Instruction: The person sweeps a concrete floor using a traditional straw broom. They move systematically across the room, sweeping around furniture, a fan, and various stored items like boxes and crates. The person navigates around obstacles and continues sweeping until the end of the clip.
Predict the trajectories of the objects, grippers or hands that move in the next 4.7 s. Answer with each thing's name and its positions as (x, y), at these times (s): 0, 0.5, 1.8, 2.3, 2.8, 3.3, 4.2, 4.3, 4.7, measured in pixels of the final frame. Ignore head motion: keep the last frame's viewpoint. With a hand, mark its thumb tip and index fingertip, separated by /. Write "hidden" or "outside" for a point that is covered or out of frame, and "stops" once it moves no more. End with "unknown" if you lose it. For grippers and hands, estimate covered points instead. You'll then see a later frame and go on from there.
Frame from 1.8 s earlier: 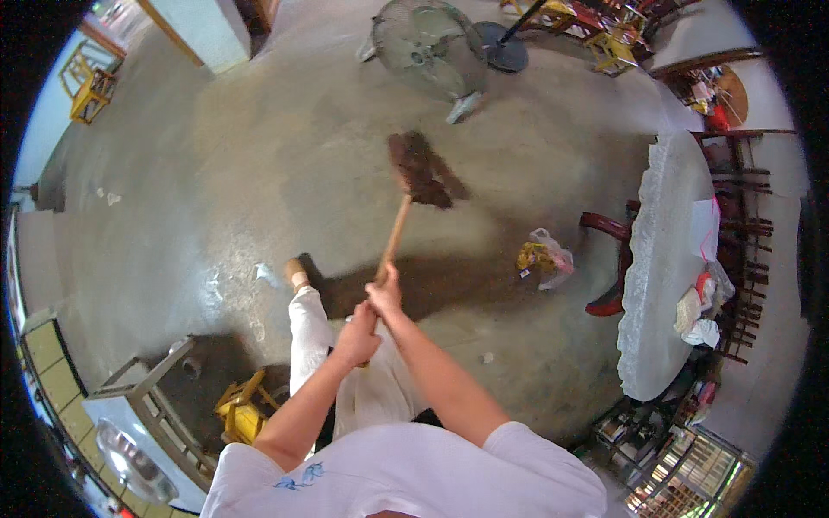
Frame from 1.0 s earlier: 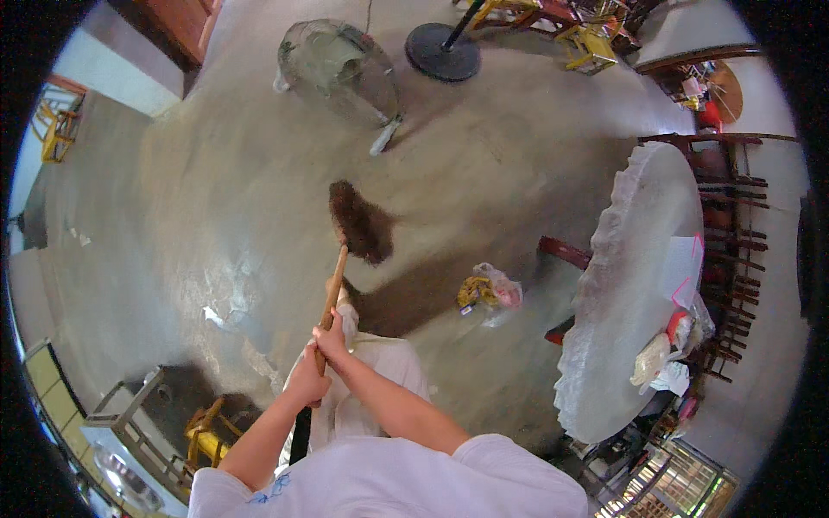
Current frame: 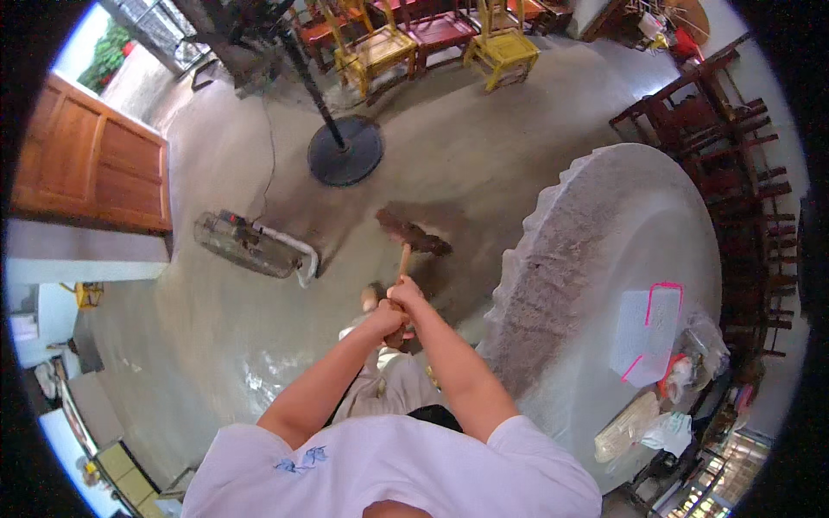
straw broom with wooden handle: (405, 256) (502, 106) (577, 44) (632, 53) (624, 48) (645, 51) (668, 59) (666, 59) (665, 50)
left hand: (407, 318)/(407, 312) (506, 140)/(502, 144) (591, 50)/(582, 47) (633, 55)/(627, 53) (636, 49)/(628, 46) (646, 48)/(642, 47) (669, 56)/(665, 56) (668, 58)/(664, 57) (673, 52)/(667, 49)
right hand: (388, 294)/(398, 278) (490, 129)/(504, 100) (574, 53)/(574, 59) (623, 58)/(624, 61) (620, 55)/(620, 60) (637, 55)/(638, 59) (662, 60)/(663, 64) (662, 60)/(662, 64) (664, 51)/(663, 55)

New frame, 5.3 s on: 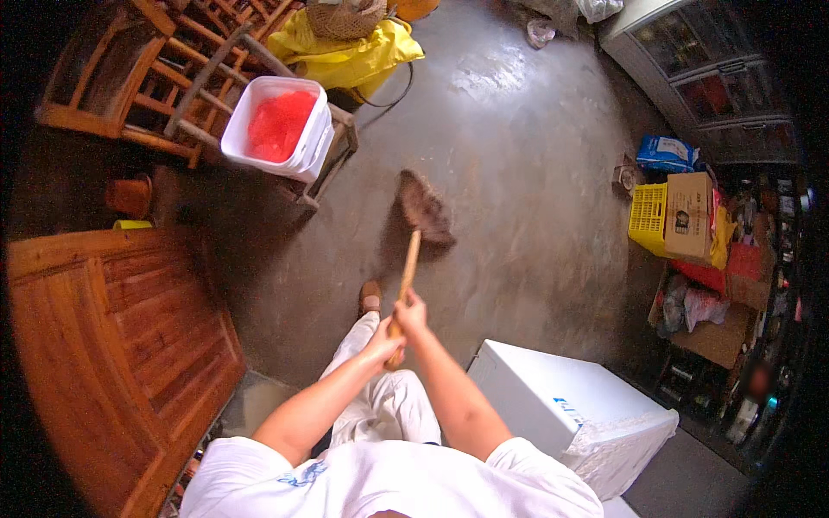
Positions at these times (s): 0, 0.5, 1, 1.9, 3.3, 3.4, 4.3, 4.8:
straw broom with wooden handle: (412, 254) (455, 188) (504, 113) (496, 154) (579, 164) (586, 161) (564, 185) (616, 137)
left hand: (405, 339)/(396, 316) (474, 272)/(449, 251) (526, 171)/(508, 158) (532, 211)/(513, 204) (619, 242)/(602, 229) (625, 239)/(608, 226) (599, 266)/(581, 250) (625, 182)/(613, 170)
right hand: (394, 302)/(402, 288) (442, 238)/(451, 231) (500, 153)/(504, 142) (497, 196)/(499, 182) (590, 220)/(589, 207) (595, 220)/(593, 209) (560, 242)/(560, 230) (607, 165)/(610, 163)

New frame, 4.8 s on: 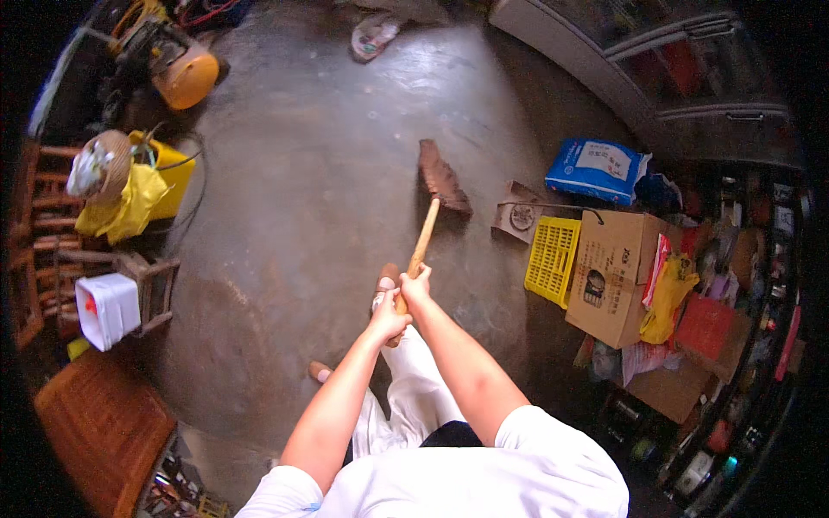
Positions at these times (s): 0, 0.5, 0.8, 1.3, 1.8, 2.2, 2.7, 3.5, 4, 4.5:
straw broom with wooden handle: (429, 223) (420, 175) (517, 120) (515, 78) (559, 59) (550, 59) (542, 39) (447, 33) (440, 39) (339, 20)
left hand: (408, 320)/(399, 294) (410, 274)/(394, 244) (499, 187)/(485, 163) (498, 100)/(493, 89) (558, 78)/(545, 72) (541, 76)/(537, 68) (537, 49)/(529, 50) (445, 69)/(438, 58) (431, 79)/(428, 72) (360, 80)/(340, 61)
right hand: (401, 278)/(418, 266) (381, 237)/(397, 229) (481, 160)/(496, 161) (484, 102)/(497, 109) (537, 81)/(549, 86) (533, 74)/(541, 81) (527, 62)/(537, 65) (438, 72)/(450, 71) (429, 79)/(440, 72) (344, 73)/(354, 58)

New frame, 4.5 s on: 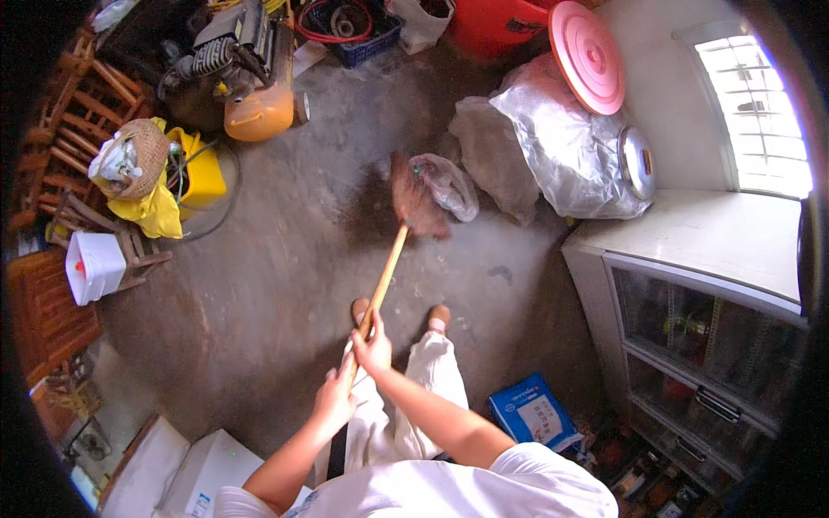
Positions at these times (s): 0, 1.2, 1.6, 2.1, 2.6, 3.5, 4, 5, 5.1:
straw broom with wooden handle: (394, 255) (395, 149) (410, 121) (441, 128) (453, 140) (414, 91) (394, 81) (359, 163) (364, 163)
small translucent plastic bag with pink and green print: (446, 185) (433, 187) (520, 167) (643, 156) (626, 126) (619, 132) stops
left hand: (349, 392)/(349, 353) (400, 242)/(385, 216) (384, 259)/(366, 221) (437, 256)/(419, 216) (485, 258)/(459, 226) (412, 158)/(403, 131) (404, 143)/(388, 126) (402, 256)/(375, 234) (405, 264)/(378, 241)
right hand: (356, 330)/(378, 309) (434, 211)/(441, 200) (532, 183)/(547, 177) (643, 156)/(656, 151) (596, 119)/(606, 116) (405, 140)/(417, 135) (395, 126)/(403, 120) (372, 215)/(379, 198) (375, 220)/(382, 204)

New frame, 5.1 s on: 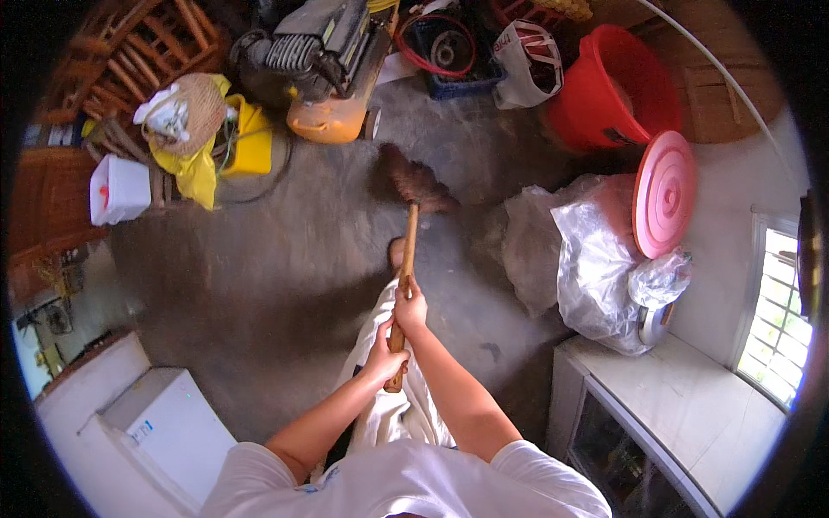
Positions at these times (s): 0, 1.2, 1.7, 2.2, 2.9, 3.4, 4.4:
straw broom with wooden handle: (411, 234) (406, 319) (371, 364) (504, 395) (479, 424) (392, 394) (301, 396)
left hand: (407, 354)/(393, 320) (364, 400)/(369, 374) (305, 435)/(312, 412) (446, 434)/(459, 416) (422, 462)/(437, 443) (337, 444)/(346, 423) (271, 446)/(273, 432)
right hand: (399, 289)/(412, 274) (388, 348)/(401, 344) (327, 388)/(347, 382) (471, 401)/(478, 399) (434, 433)/(445, 433) (349, 407)/(366, 404) (286, 403)/(291, 395)

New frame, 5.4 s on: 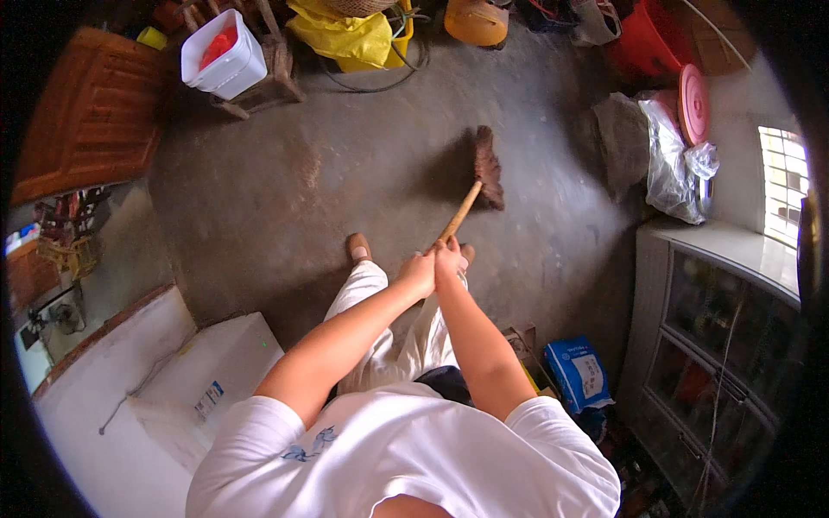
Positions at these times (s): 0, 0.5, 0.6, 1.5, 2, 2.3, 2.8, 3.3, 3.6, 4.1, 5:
straw broom with wooden handle: (466, 203) (393, 178) (367, 178) (463, 291) (501, 350) (474, 348) (429, 351) (443, 429) (446, 422) (457, 411) (404, 356)
left hand: (439, 263)/(432, 254) (363, 230)/(362, 231) (336, 237)/(337, 233) (400, 324)/(419, 312) (449, 377)/(462, 369) (420, 365)/(428, 358) (360, 378)/(379, 368) (404, 439)/(418, 434) (411, 436)/(423, 431) (398, 438)/(413, 428) (320, 373)/(334, 369)
right hand: (438, 240)/(449, 233) (371, 214)/(374, 207) (345, 221)/(348, 213) (418, 300)/(422, 296) (456, 345)/(460, 344) (428, 334)/(431, 337) (383, 334)/(391, 334) (418, 412)/(416, 410) (418, 407)/(418, 405) (415, 409)/(420, 406) (341, 348)/(371, 352)

